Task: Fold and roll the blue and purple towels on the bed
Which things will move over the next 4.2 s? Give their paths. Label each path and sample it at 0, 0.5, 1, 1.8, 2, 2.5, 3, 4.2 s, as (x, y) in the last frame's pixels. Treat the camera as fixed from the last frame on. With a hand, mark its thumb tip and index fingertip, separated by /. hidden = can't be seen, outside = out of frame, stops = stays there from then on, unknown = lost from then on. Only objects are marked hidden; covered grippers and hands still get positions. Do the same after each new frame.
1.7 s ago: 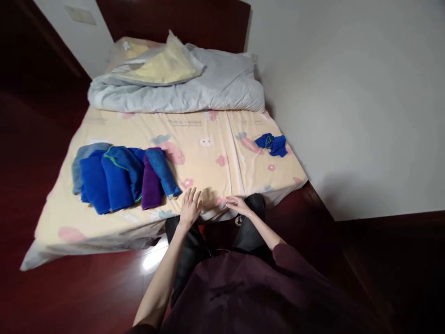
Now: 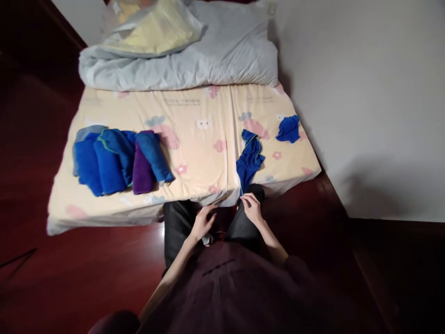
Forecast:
blue towel with green trim: (249, 160) (239, 188) (243, 201) (265, 200) (252, 194) (217, 169) (226, 168) (225, 151)
left hand: (216, 214)/(219, 208) (246, 223)/(248, 221) (244, 219)/(242, 218) (168, 183)/(163, 183) (148, 176)/(145, 172) (85, 146)/(94, 142) (107, 136)/(114, 136) (174, 173)/(178, 174)
right hand: (244, 198)/(239, 199) (252, 224)/(244, 225) (294, 221)/(287, 221) (396, 175)/(396, 170) (374, 160)/(370, 152) (338, 149)/(338, 142) (350, 147)/(348, 144) (285, 162)/(282, 161)

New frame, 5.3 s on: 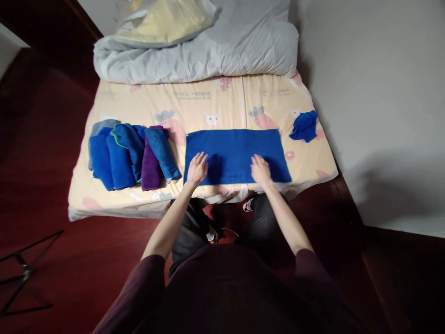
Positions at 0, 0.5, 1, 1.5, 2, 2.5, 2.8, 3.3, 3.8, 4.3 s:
left hand: (206, 165)/(207, 157) (209, 169)/(208, 160) (209, 169)/(208, 160) (220, 167)/(215, 158) (241, 152)/(240, 144) (188, 125)/(187, 130) (187, 124)/(187, 127) (202, 139)/(198, 132) stops
right hand: (252, 167)/(249, 159) (222, 168)/(223, 158) (268, 163)/(273, 155) (273, 161)/(278, 154) (273, 162)/(278, 153) (272, 162)/(278, 153) (272, 162)/(277, 152) (272, 162)/(277, 152) (242, 149)/(244, 141) (271, 135)/(277, 130)

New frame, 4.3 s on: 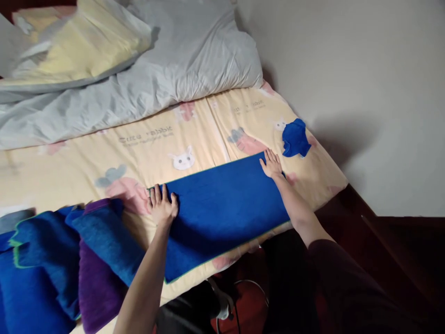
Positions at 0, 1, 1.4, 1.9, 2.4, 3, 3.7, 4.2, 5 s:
blue towel with green trim: (222, 209) (222, 209) (222, 209) (222, 209) (222, 209) (228, 206) (224, 202) (230, 202) (289, 229)
left hand: (173, 194)/(164, 185) (184, 275)/(173, 259) (194, 321)/(185, 301) (196, 326)/(188, 304) (194, 327)/(189, 306) (228, 214)/(229, 205) (219, 169)/(219, 165) (214, 159)/(215, 156) unknown
right hand: (262, 159)/(266, 151) (293, 199)/(288, 188) (297, 247)/(291, 233) (247, 303)/(246, 289) (242, 253)/(246, 251) (243, 242)/(243, 243) (244, 243)/(238, 240) (252, 250)/(249, 251) outside

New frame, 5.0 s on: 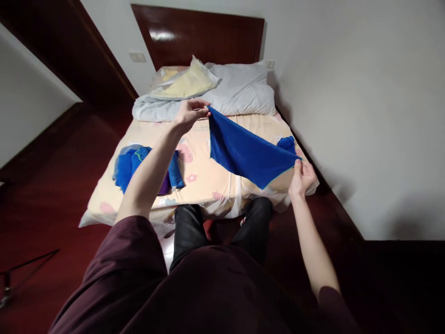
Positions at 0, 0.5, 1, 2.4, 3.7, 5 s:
blue towel with green trim: (249, 153) (249, 145) (242, 156) (216, 166) (218, 174) (220, 178)
left hand: (212, 109)/(208, 106) (206, 102)/(198, 98) (189, 121)/(188, 116) (190, 181)/(190, 178) (190, 193)/(188, 193) (196, 156)/(197, 158)
right hand: (298, 159)/(297, 162) (318, 141)/(320, 142) (304, 151)/(311, 150) (241, 179)/(246, 177) (245, 189)/(252, 189) unknown

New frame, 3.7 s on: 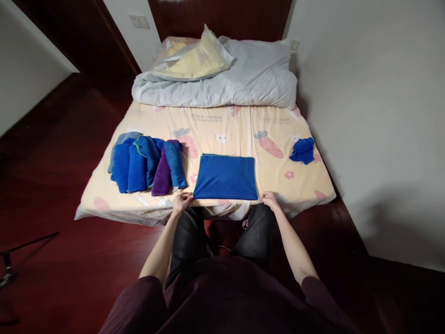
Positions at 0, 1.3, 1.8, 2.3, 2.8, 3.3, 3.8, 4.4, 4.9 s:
left hand: (194, 196)/(192, 194) (202, 152)/(203, 153) (205, 156)/(206, 155) (201, 152)/(202, 152) (216, 158)/(213, 151) (217, 162)/(215, 155) (198, 194)/(196, 189) (195, 188)/(193, 187) (196, 193)/(198, 191)

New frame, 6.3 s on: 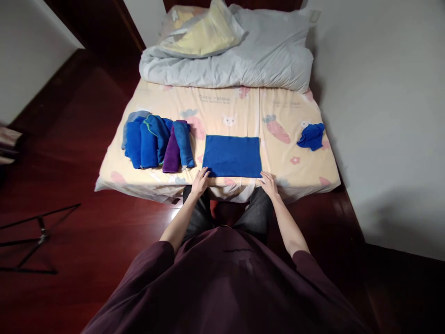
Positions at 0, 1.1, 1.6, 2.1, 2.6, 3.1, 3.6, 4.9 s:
left hand: (208, 180)/(212, 172) (202, 177)/(206, 173) (203, 170)/(203, 173) (200, 171)/(201, 173) (199, 171)/(199, 173) (200, 173)/(198, 174) (200, 173)/(197, 174) (203, 178)/(209, 172)
right hand: (261, 180)/(259, 173) (261, 177)/(257, 174) (260, 171)/(261, 172) (258, 172)/(259, 175) (256, 174)/(260, 176) (255, 174)/(259, 176) (256, 175)/(258, 176) (258, 179)/(252, 172)

